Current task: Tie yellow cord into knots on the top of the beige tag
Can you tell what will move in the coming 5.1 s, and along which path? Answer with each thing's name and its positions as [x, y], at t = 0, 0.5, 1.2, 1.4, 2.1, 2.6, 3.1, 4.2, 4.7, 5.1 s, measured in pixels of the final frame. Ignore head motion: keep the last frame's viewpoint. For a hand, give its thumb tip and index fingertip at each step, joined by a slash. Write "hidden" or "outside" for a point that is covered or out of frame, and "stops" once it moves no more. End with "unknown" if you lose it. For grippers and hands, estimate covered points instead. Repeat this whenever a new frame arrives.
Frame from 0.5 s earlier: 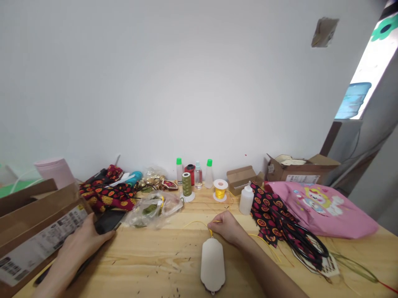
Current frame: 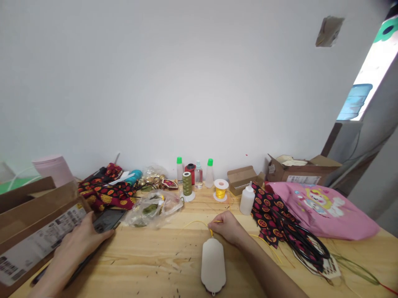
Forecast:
beige wooden tag: [213, 265] [213, 266] [213, 254] [212, 248] [211, 240] [210, 248] [212, 248] [212, 238] [211, 245] [213, 248]
yellow cord: [210, 228] [210, 227] [211, 219] [214, 216] [209, 216] stops
right hand: [210, 225]/[215, 233] [211, 225]/[217, 233] [212, 216]/[217, 225] [211, 214]/[211, 223] [209, 211]/[211, 217] [209, 212]/[212, 218] [210, 212]/[211, 218] stops

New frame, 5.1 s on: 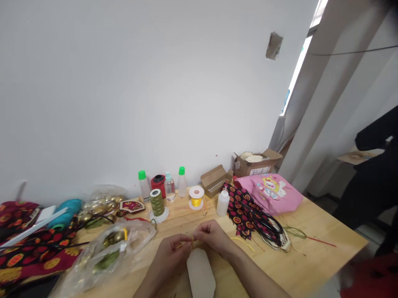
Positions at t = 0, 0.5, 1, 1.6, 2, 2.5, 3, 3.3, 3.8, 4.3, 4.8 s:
beige wooden tag: [201, 274] [203, 274] [203, 273] [202, 274] [201, 273] [201, 272] [201, 270] [199, 270] [200, 270] [197, 264] [190, 253]
left hand: [194, 242]/[195, 243] [196, 244]/[197, 247] [196, 245]/[198, 242] [194, 245]/[198, 246] [191, 241]/[193, 244] [190, 240]/[192, 242] [189, 238]/[190, 241] [189, 238]/[189, 241] [190, 240]/[193, 240] [189, 235]/[191, 244] [191, 232]/[188, 240]
right hand: [194, 234]/[193, 240] [193, 234]/[193, 241] [192, 234]/[192, 242] [192, 235]/[192, 241] [194, 231]/[194, 239] [196, 229]/[195, 237] [199, 227]/[196, 236] [195, 235]/[187, 233] [191, 239]/[187, 236] [190, 239]/[188, 239] [192, 238]/[190, 238]

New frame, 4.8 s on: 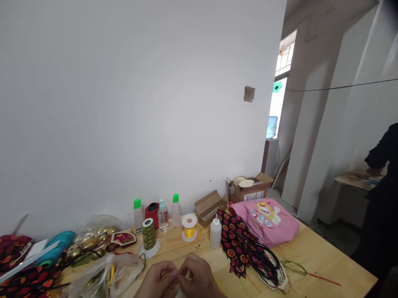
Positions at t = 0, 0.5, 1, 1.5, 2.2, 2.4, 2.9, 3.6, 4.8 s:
beige wooden tag: [180, 294] outside outside outside outside outside outside outside outside
yellow cord: [178, 272] [180, 271] [179, 270] [180, 271] [182, 269] [179, 268] [181, 276] [181, 269] [185, 263]
left hand: [181, 267]/[179, 277] [180, 270]/[182, 273] [180, 269]/[177, 267] [179, 270]/[179, 264] [180, 269]/[179, 264] [180, 269]/[179, 262] [180, 270]/[178, 266] [181, 270]/[181, 265] [184, 266]/[189, 261]
right hand: [183, 275]/[181, 274] [183, 274]/[181, 275] [184, 272]/[183, 272] [184, 272]/[183, 271] [186, 269]/[184, 263] [182, 274]/[180, 269] [186, 280]/[189, 284] [182, 273]/[183, 263] [192, 254]/[190, 265]

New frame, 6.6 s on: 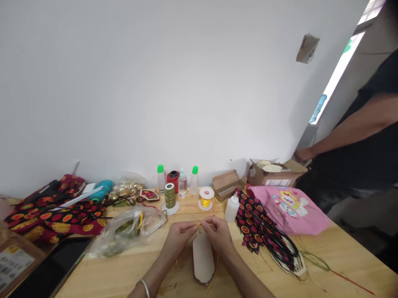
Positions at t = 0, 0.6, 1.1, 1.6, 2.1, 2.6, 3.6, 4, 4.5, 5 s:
beige wooden tag: [203, 258] [203, 258] [205, 271] [204, 264] [204, 261] [202, 252] [198, 254] [200, 261] stops
left hand: [199, 226]/[203, 222] [199, 228]/[202, 224] [202, 234]/[202, 237] [199, 228]/[201, 233] [197, 227]/[197, 234] [197, 221]/[194, 229] [194, 224]/[195, 230] [195, 225]/[198, 231] [194, 224]/[196, 232] [196, 225]/[198, 229]
right hand: [202, 222]/[201, 226] [206, 218]/[206, 223] [204, 221]/[204, 226] [203, 226]/[200, 230] [202, 227]/[200, 233] [200, 227]/[197, 233] [202, 224]/[199, 228] [201, 225]/[198, 230] [202, 225]/[199, 230] [197, 229]/[196, 227]

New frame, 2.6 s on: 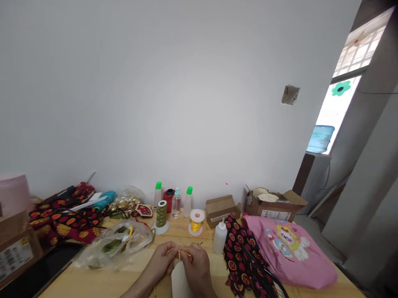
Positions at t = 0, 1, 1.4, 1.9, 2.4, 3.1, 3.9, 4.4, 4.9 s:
beige wooden tag: [181, 282] [176, 283] [177, 292] [178, 289] [178, 290] [184, 296] [183, 296] [184, 292] [182, 293]
left hand: [182, 244]/[178, 254] [178, 246]/[179, 255] [178, 247]/[181, 256] [178, 246]/[179, 257] [179, 248]/[181, 253] [180, 250]/[181, 257] [179, 254]/[182, 258] stops

